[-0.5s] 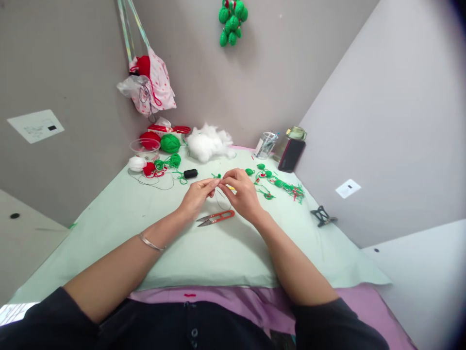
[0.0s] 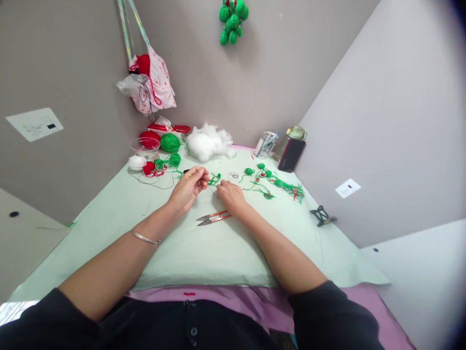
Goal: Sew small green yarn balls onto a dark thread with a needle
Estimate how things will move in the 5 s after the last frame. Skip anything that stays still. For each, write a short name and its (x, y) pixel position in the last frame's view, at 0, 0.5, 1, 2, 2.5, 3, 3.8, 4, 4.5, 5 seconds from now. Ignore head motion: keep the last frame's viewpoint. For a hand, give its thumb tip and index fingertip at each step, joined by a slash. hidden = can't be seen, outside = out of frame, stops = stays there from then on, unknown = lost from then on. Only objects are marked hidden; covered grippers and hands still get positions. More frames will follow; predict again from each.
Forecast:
dark thread: (213, 185) (220, 198) (220, 198) (220, 198) (220, 198) (220, 198) (220, 191) stops
sewing needle: (208, 172) (216, 176) stops
left hand: (206, 170)/(207, 174) (212, 179)/(219, 174) (216, 185)/(222, 175) (216, 187)/(224, 177) (216, 187)/(224, 178) (216, 186)/(224, 177) (215, 187)/(223, 179) (214, 187)/(223, 178) (218, 184)/(224, 181) (212, 185)/(222, 173)
right hand: (222, 190)/(219, 193) (226, 180)/(226, 179) (221, 180)/(219, 181) (221, 180)/(219, 182) (221, 180)/(220, 184) (220, 181)/(219, 185) (220, 182)/(222, 188) (221, 181)/(222, 186) (219, 181)/(219, 185) (220, 180)/(219, 182)

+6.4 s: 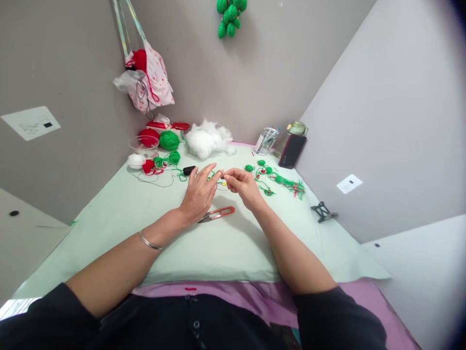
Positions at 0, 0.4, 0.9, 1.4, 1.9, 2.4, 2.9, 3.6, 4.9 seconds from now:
dark thread: (221, 187) (218, 185) (218, 184) (211, 189) (209, 192) (210, 169) (208, 160) (227, 154) (197, 192)
sewing needle: (222, 175) (218, 178) (218, 178) (218, 177) (215, 180) (222, 175) (256, 157) (314, 153) (217, 178)
left hand: (214, 186)/(223, 173) (213, 184)/(223, 172) (212, 184)/(223, 173) (214, 178)/(214, 176) (215, 177)/(213, 179) (196, 164)/(193, 166) (146, 144)/(145, 141) (153, 151)/(149, 151) (198, 179)/(199, 180)
right hand: (222, 177)/(221, 180) (220, 180)/(219, 182) (220, 179)/(219, 182) (220, 178)/(219, 180) (218, 181)/(215, 182) (224, 175)/(223, 178) (259, 156)/(259, 160) (320, 157)/(324, 157) (223, 179)/(216, 179)

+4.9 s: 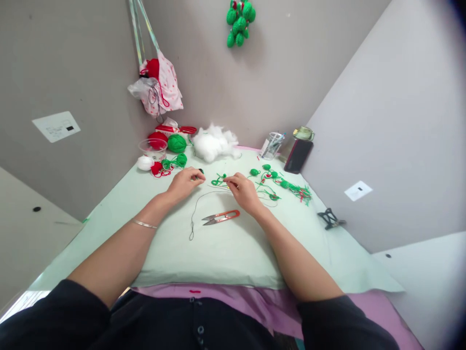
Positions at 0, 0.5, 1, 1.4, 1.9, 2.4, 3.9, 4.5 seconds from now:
dark thread: (204, 194) (209, 192) (201, 199) (196, 206) (195, 212) (196, 207) (195, 208) (198, 203)
left hand: (205, 182)/(206, 182) (214, 184)/(214, 187) (223, 190)/(221, 192) (219, 180)/(220, 180) (219, 187)/(220, 188) (224, 186)/(215, 185) (223, 186)/(217, 187) (224, 185)/(219, 191)
right hand: (229, 182)/(222, 182) (227, 183)/(220, 182) (224, 185)/(224, 188) (219, 188)/(216, 190) (224, 185)/(221, 188) (223, 185)/(221, 189) (224, 184)/(223, 188) (233, 179)/(231, 183)

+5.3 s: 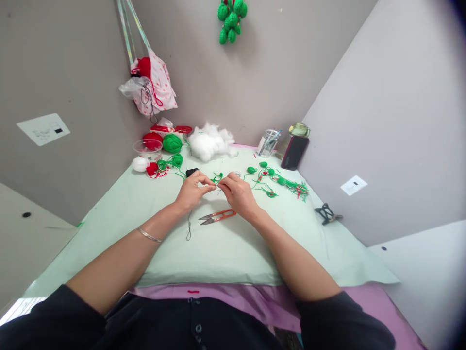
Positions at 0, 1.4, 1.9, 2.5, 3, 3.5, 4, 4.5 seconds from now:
small green yarn ball: (251, 170) (251, 170) (251, 170) (251, 170) (251, 170) (250, 169) (217, 181) (209, 177)
dark thread: (191, 211) (223, 191) (225, 194) (224, 190) (233, 174) (219, 190) (214, 196) (225, 191)
sewing needle: (218, 185) (242, 165) (285, 161) (306, 164) (318, 157) (255, 165) (225, 182) (233, 173)
left hand: (216, 187)/(214, 187) (216, 185)/(213, 187) (188, 159)/(188, 159) (151, 148)/(150, 147) (146, 145)/(147, 144) (191, 165)/(191, 163) (218, 187)/(219, 180) (210, 172)/(211, 171)
right hand: (221, 184)/(219, 188) (248, 166)/(245, 165) (287, 160)/(288, 160) (309, 167)/(315, 164) (310, 156)/(309, 158) (252, 171)/(251, 171) (220, 184)/(225, 186) (232, 171)/(229, 167)

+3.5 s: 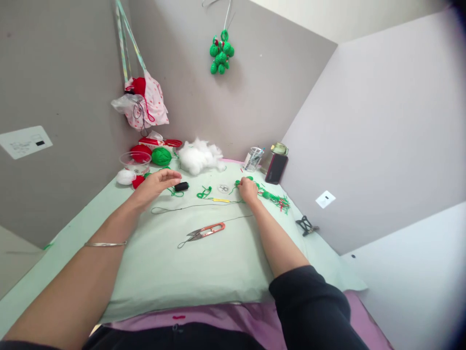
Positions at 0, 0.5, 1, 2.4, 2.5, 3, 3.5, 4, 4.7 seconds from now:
small green yarn ball: (238, 184) (208, 197) (201, 193) (195, 190) (195, 190) (200, 190) (201, 189) (200, 188) (203, 194)
dark thread: (208, 204) (204, 211) (214, 206) (208, 207) (208, 208) (207, 207) (205, 207) (205, 208) (215, 210)
sewing needle: (242, 180) (215, 197) (222, 188) (213, 194) (210, 193) (208, 194) (206, 197) (207, 198) (210, 199)
left hand: (182, 180)/(181, 178) (207, 202)/(209, 195) (201, 187)/(201, 186) (202, 189)/(202, 188) (201, 189)/(203, 188) (202, 190)/(206, 183) (202, 189)/(206, 182) (202, 190)/(203, 182) (205, 197)/(208, 189)
right hand: (240, 186)/(239, 185) (210, 200)/(215, 201) (222, 187)/(218, 183) (214, 193)/(213, 185) (213, 194)/(211, 193) (209, 195)/(209, 198) (208, 200)/(206, 202) stops

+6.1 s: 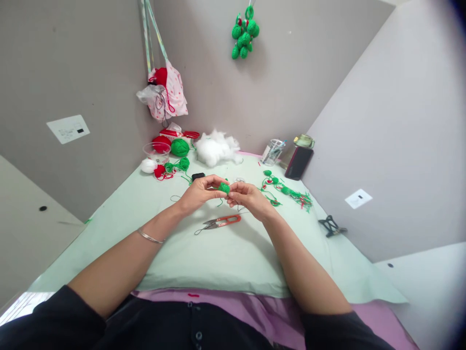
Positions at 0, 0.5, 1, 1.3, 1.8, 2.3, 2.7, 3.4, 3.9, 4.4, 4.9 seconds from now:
small green yarn ball: (224, 188) (225, 195) (224, 194) (222, 198) (222, 201) (219, 195) (218, 196) (217, 193) (215, 192) (220, 191) (227, 190)
dark thread: (234, 206) (233, 209) (232, 212) (230, 212) (249, 186) (236, 192) (235, 203) (229, 196) (244, 192) (245, 190) (251, 188)
sewing needle: (228, 194) (229, 192) (226, 190) (225, 191) (281, 168) (242, 185) (238, 190) (235, 189) (248, 178) (253, 175) (259, 172)
left hand: (227, 194)/(228, 186) (229, 201)/(229, 194) (231, 201)/(225, 197) (232, 205)/(223, 198) (231, 195)/(222, 198) (226, 183)/(223, 196) (227, 184)/(222, 196) (225, 182)/(223, 194) (225, 182)/(221, 193) (224, 184)/(226, 183) (228, 198)/(233, 187)
right hand: (228, 194)/(228, 194) (227, 190)/(224, 188) (227, 191)/(226, 192) (225, 195)/(225, 197) (285, 164)/(287, 167) (246, 177)/(243, 179) (241, 185)/(239, 192) (236, 183)/(231, 187) (252, 175)/(251, 184) (258, 172)/(258, 180) (266, 168)/(265, 175)

